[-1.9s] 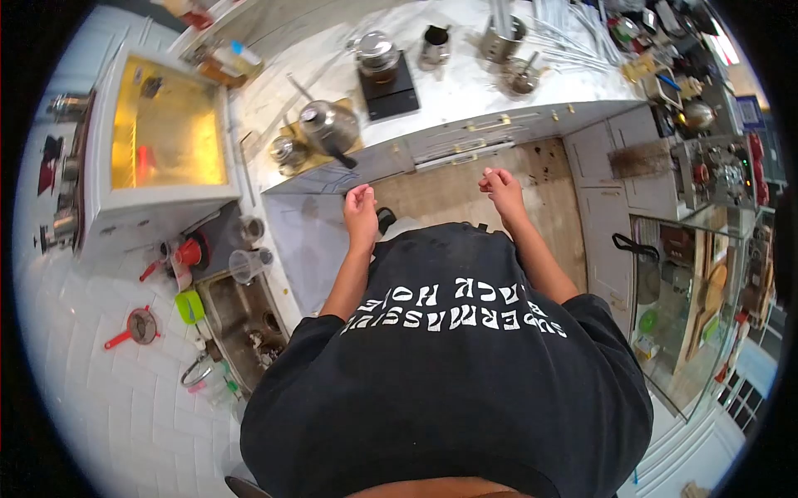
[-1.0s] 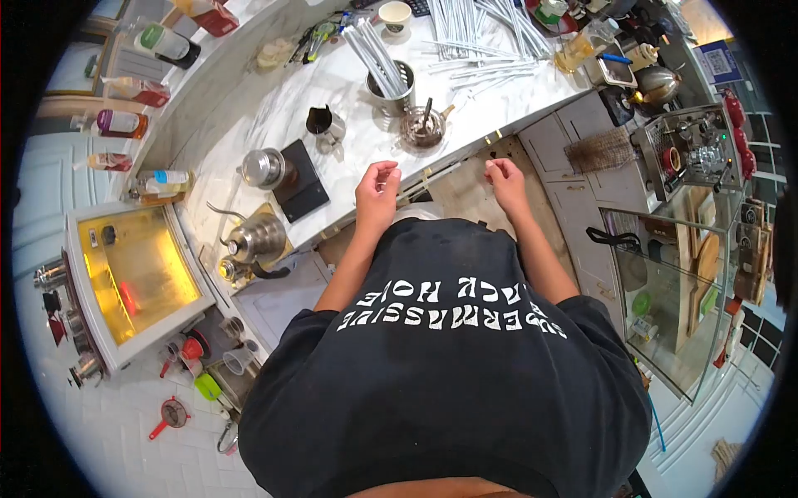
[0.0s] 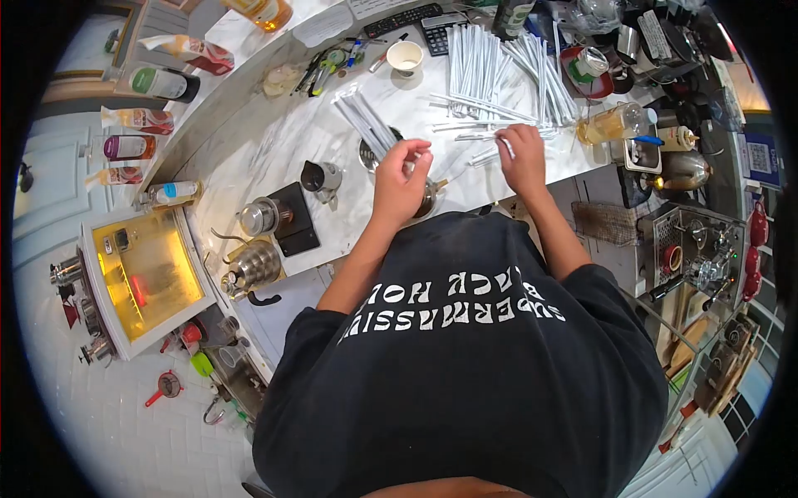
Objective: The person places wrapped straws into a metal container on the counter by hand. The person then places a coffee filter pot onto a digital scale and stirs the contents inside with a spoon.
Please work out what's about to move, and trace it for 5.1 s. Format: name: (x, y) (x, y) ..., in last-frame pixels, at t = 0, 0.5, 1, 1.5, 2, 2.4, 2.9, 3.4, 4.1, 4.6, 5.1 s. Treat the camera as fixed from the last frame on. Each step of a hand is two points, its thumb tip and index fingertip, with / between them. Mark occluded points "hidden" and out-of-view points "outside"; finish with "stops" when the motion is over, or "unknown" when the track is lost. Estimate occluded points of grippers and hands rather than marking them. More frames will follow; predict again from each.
white wrapped straw: (499, 147) (565, 125) (552, 115) (496, 122) hidden hidden hidden hidden hidden hidden hidden
white wrapped straw: hidden hidden (482, 129) (399, 126) (319, 117) (343, 143) stops
white wrapped straw: hidden hidden hidden hidden hidden hidden (468, 106) (543, 90) (530, 88) (500, 115) (440, 49)
white wrapped straw: hidden hidden hidden hidden hidden hidden hidden (501, 106) (462, 128) (431, 154) (322, 204)
left hand: (429, 158)/(428, 147) (473, 126)/(473, 126) (465, 136)/(462, 136) (420, 164)/(414, 162) (343, 153)/(338, 153) (353, 156)/(337, 152) (433, 157)/(421, 149) (476, 103)/(476, 98) (443, 152)/(436, 150) (415, 180)/(409, 179) (304, 227)/(294, 228)
right hand: (499, 142)/(498, 136) (565, 130)/(569, 125) (554, 120)/(558, 115) (499, 108)/(504, 100) (390, 109)/(393, 94) (469, 111)/(470, 100) (487, 115)/(487, 107) (544, 98)/(547, 95) (526, 99)/(529, 94) (498, 115)/(504, 107) (416, 82)/(423, 69)

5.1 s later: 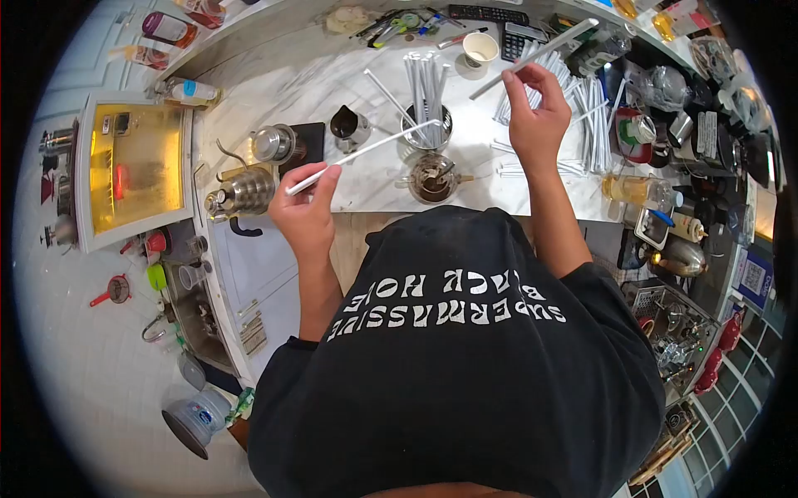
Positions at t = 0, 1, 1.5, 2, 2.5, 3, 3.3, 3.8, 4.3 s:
white wrapped straw: (532, 59) (447, 82) (447, 82) (451, 74) hidden hidden hidden hidden hidden
white wrapped straw: (362, 152) (395, 111) (400, 103) hidden hidden hidden hidden hidden hidden
left hand: (333, 167)/(321, 165) (400, 97)/(386, 86) (407, 119)/(390, 102) (420, 98)/(410, 91) (416, 103)/(408, 95) (425, 99)/(422, 92) (410, 102)/(404, 100) (399, 121)/(386, 102) (488, 171)/(486, 157)
right hand: (503, 77)/(514, 69) (473, 142)/(479, 137) (439, 96)/(455, 84) (435, 94)/(444, 87) (435, 96)/(441, 89) (432, 97)/(443, 98) (438, 100)/(445, 99) (481, 126)/(491, 110) (549, 164)/(550, 157)

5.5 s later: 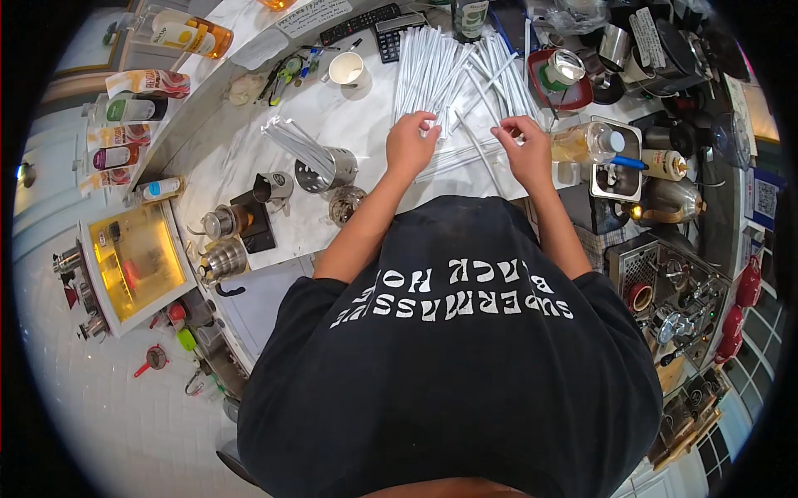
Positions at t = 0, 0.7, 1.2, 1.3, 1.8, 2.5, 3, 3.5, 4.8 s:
white wrapped straw: (489, 107) (515, 129) (322, 126) (280, 121) (279, 163) hidden hidden hidden hidden
white wrapped straw: hidden hidden (296, 226) (264, 220) (236, 167) hidden hidden hidden hidden
white wrapped straw: hidden hidden hidden hidden hidden hidden hidden (449, 167) (519, 146)
left hand: (437, 131)/(433, 116) (403, 159)/(405, 156) (300, 232)/(294, 230) (284, 233)/(278, 230) (258, 195)/(252, 189) (293, 162)/(288, 150) (281, 181)/(269, 168) (353, 188)/(348, 176) (416, 175)/(415, 172)
right hand: (495, 131)/(503, 126) (509, 152)/(517, 146) (325, 155)/(330, 142) (282, 156)/(288, 140) (344, 182)/(354, 169) (313, 152)/(321, 140) (370, 153)/(378, 134) (461, 171)/(462, 170) (518, 146)/(519, 142)

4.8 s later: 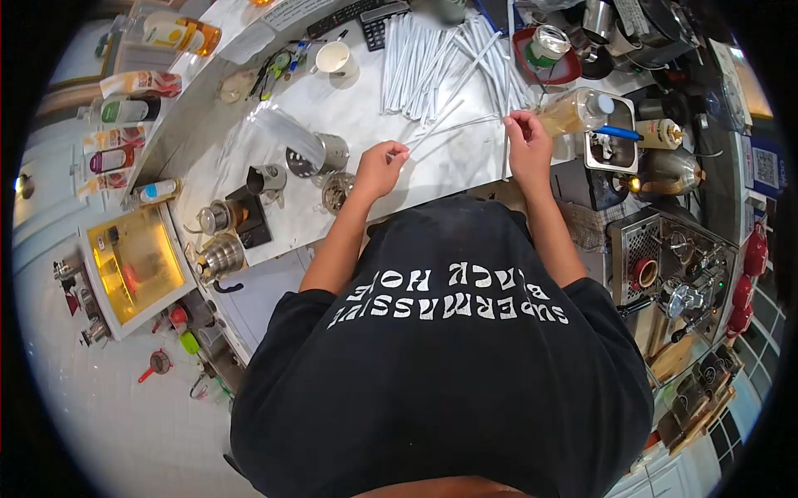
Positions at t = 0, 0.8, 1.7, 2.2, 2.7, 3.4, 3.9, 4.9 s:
white wrapped straw: (507, 118) (257, 116) hidden hidden hidden hidden hidden hidden
white wrapped straw: (430, 129) (268, 196) hidden hidden hidden hidden hidden hidden
white wrapped straw: hidden hidden hidden hidden hidden hidden (435, 133) (517, 110)
left hand: (406, 155)/(405, 153) (283, 213)/(284, 211) (266, 161)/(259, 148) (290, 148)/(285, 138) (288, 147)/(285, 134) (290, 149)/(286, 134) (288, 209)/(280, 196) (442, 149)/(440, 136)
right hand: (507, 118)/(507, 115) (253, 119)/(259, 109) (359, 155)/(363, 150) (294, 142)/(299, 114) (296, 149)/(299, 124) (301, 141)/(306, 118) (440, 144)/(442, 132) (514, 112)/(519, 106)

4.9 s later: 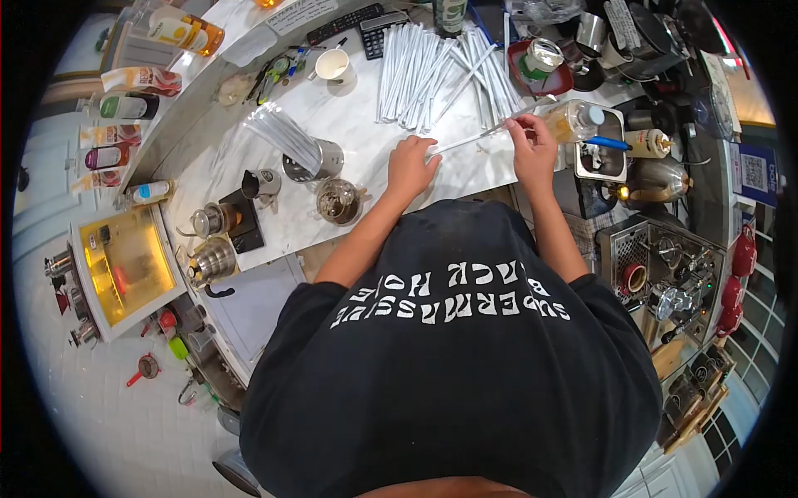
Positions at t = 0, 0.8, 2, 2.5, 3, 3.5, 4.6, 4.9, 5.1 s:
bunch of wrapped straws: (286, 137) (286, 137) (286, 137) (286, 137) (286, 137) (286, 137) (302, 131) (303, 130) (299, 135)
white wrapped straw: (511, 121) (509, 126) (382, 137) hidden hidden hidden hidden hidden hidden
white wrapped straw: (456, 144) (437, 168) (289, 187) (228, 202) (234, 125) hidden hidden hidden hidden
left hand: (437, 157)/(435, 145) (403, 177)/(401, 170) (299, 204)/(297, 205) (248, 221)/(248, 221) (247, 158)/(242, 147) (272, 157)/(260, 142) (291, 145)/(291, 135) (290, 144)/(288, 134) (287, 147)/(280, 131)
right hand: (508, 123)/(513, 117) (507, 124)/(510, 122) (379, 141)/(387, 126) (306, 158)/(309, 133) (330, 168)/(347, 148) (294, 149)/(307, 123) (294, 130)/(299, 114) (293, 130)/(302, 118) (294, 138)/(304, 116)

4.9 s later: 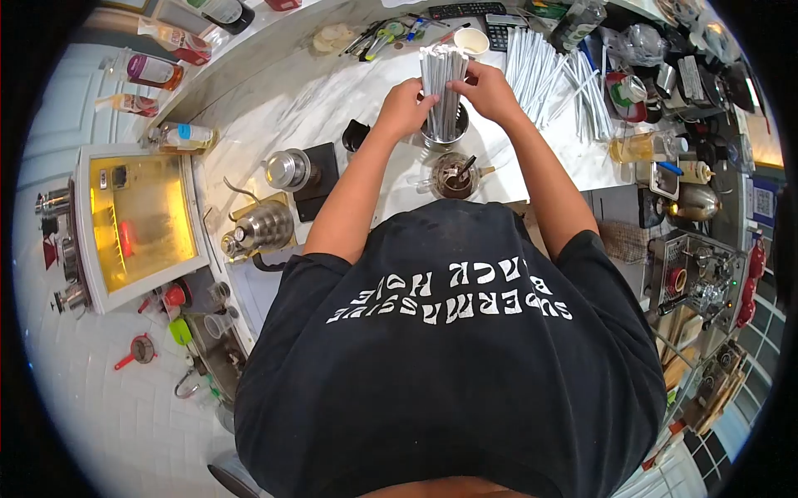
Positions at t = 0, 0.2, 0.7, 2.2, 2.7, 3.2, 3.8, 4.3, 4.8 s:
glass teapot with coffee grounds: (454, 176) (454, 176) (456, 178) (391, 179) (369, 184) stops
metal coffee filter lid: (284, 169) (284, 169) (284, 169) (284, 169) (284, 169) (280, 170) (373, 211) (399, 199) (401, 201)
left hand: (436, 100)/(429, 91) (435, 102)/(425, 84) (435, 185)/(429, 173) (361, 224)/(358, 213) (308, 239)/(308, 224) (290, 255)/(288, 238) (295, 254)/(292, 236) (308, 254)/(306, 236) (313, 250)/(311, 233)
right hand: (451, 86)/(456, 78) (455, 93)/(461, 77) (498, 167)/(498, 159) (392, 197)/(411, 163) (338, 189)/(351, 153) (275, 191)/(266, 159) (360, 230)/(362, 203) (389, 216)/(394, 190) (392, 217)/(396, 194)

